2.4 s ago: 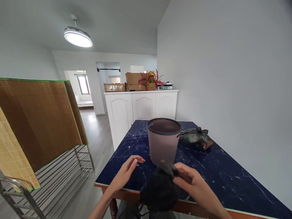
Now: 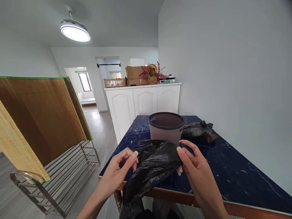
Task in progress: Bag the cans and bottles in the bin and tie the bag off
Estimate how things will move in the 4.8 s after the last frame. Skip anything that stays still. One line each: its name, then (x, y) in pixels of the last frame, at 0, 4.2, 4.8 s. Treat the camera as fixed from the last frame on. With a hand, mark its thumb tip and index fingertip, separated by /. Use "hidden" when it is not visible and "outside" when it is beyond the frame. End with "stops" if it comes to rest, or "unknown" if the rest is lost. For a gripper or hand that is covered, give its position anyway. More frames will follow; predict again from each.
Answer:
large black trash bag: (153, 165) (163, 126) (166, 127)
left hand: (137, 152)/(134, 168) (156, 119)/(148, 120) unknown
right hand: (179, 145)/(179, 141) (162, 118)/(160, 119) (181, 113)/(173, 117)

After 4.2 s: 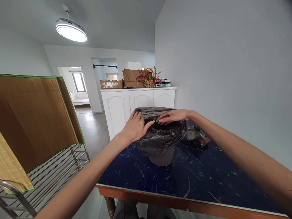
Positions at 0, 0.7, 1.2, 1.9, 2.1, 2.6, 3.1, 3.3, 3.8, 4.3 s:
pink plastic waste bin: (161, 149) (161, 149) (161, 149) (185, 157) (222, 163) (238, 165) stops
large black trash bag: (160, 130) (162, 130) (161, 138) (187, 147) (228, 154) (246, 154) stops
right hand: (159, 122)/(156, 122) (177, 117)/(170, 121) (178, 152)/(177, 124) (196, 149)/(192, 144) (231, 156)/(227, 146) (203, 170)/(197, 162) (185, 171)/(182, 171) stops

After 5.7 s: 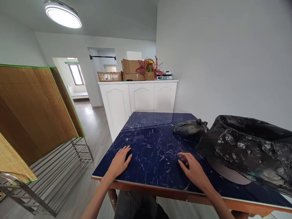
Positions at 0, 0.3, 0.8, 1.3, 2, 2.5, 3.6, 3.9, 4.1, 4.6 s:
thin translucent black plastic bag: (190, 129) (188, 129) (183, 131) (180, 133) (163, 146) (168, 151) (164, 154) (166, 157) (161, 158) (162, 160)
left hand: (132, 155)/(132, 149) (131, 155)/(132, 149) (131, 156)/(132, 149) (131, 155)/(132, 149) (148, 147)/(149, 141) (146, 147)/(147, 145) (136, 163)/(136, 157) (132, 167)/(135, 163) (133, 174)/(142, 171) (150, 185)/(155, 184)
right hand: (180, 158)/(178, 153) (184, 128)/(191, 121) (175, 134)/(178, 129) (179, 135)/(176, 131) (160, 147)/(155, 141) (170, 136)/(168, 134) (182, 146)/(179, 138) (170, 170)/(157, 165) (163, 171)/(157, 169) (165, 187)/(159, 174)

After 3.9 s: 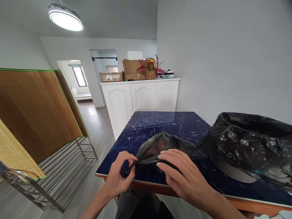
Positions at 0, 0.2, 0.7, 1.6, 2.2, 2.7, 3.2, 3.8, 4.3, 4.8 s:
thin translucent black plastic bag: (162, 152) (160, 153) (162, 155) (170, 164) (174, 162) (170, 161) (171, 161) (169, 162) (172, 160) (173, 161)
orange soda can: hidden hidden hidden (168, 162) (173, 153) (143, 131) (120, 140) (118, 141) (127, 138) (127, 138)
orange soda can: hidden hidden hidden hidden (172, 156) (172, 156) (172, 156) (172, 156) (172, 155) (171, 147)
left hand: (133, 164)/(136, 160) (134, 171)/(143, 168) (151, 182)/(156, 181) (167, 169)/(169, 160) (173, 169)/(170, 148) (143, 139)/(146, 125) (130, 148)/(135, 144) (133, 149)/(139, 140) (170, 161)/(176, 156) (167, 154)/(171, 141)
right hand: (170, 167)/(157, 161) (163, 168)/(157, 166) (166, 184)/(160, 171) (183, 180)/(171, 159) (186, 166)/(183, 154) (187, 167)/(184, 156) (188, 167)/(185, 157) (187, 167)/(185, 157) (188, 165)/(185, 157) (187, 163)/(185, 155)

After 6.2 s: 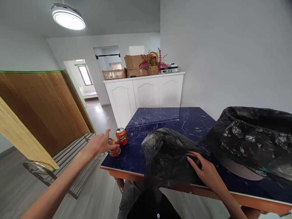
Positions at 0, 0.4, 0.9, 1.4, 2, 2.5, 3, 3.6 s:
thin translucent black plastic bag: (170, 157) (170, 157) (170, 157) (171, 152) (171, 147) (169, 148) (163, 147) (164, 153)
orange soda can: (114, 148) (119, 143) (123, 137) stops
clear plastic bottle with teal cap: hidden hidden hidden hidden (157, 136) (160, 140) (125, 123) (103, 149)
left hand: (119, 144)/(109, 130) (126, 138)/(117, 128) (146, 144)/(143, 139) (156, 145)/(154, 140) (158, 142)/(151, 135) (149, 145)/(152, 136) (132, 129)/(137, 122) (113, 152)/(106, 152)
right hand: (189, 159)/(187, 153) (189, 159)/(187, 153) (189, 159)/(187, 153) (190, 159)/(187, 155) (189, 158)/(187, 151) (192, 156)/(192, 143) (191, 157)/(190, 144) (190, 159)/(191, 146)

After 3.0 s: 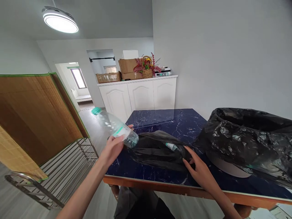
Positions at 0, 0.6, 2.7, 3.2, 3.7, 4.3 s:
thin translucent black plastic bag: (158, 150) (159, 156) (167, 154) stops
clear plastic bottle with teal cap: (116, 128) (96, 155) (113, 142) stops
clear plastic bottle with teal cap: (174, 148) (174, 148) (194, 179) (129, 122) (131, 120) (126, 125)
left hand: (125, 134)/(130, 127) (107, 158)/(99, 158) (161, 152)/(170, 156) (134, 116)/(128, 111) (136, 114)/(129, 112) (133, 118)/(120, 109)
right hand: (185, 159)/(184, 146) (185, 161)/(185, 148) (192, 203)/(205, 182) (182, 165)/(180, 151) (178, 165)/(173, 156) (178, 165)/(173, 158)

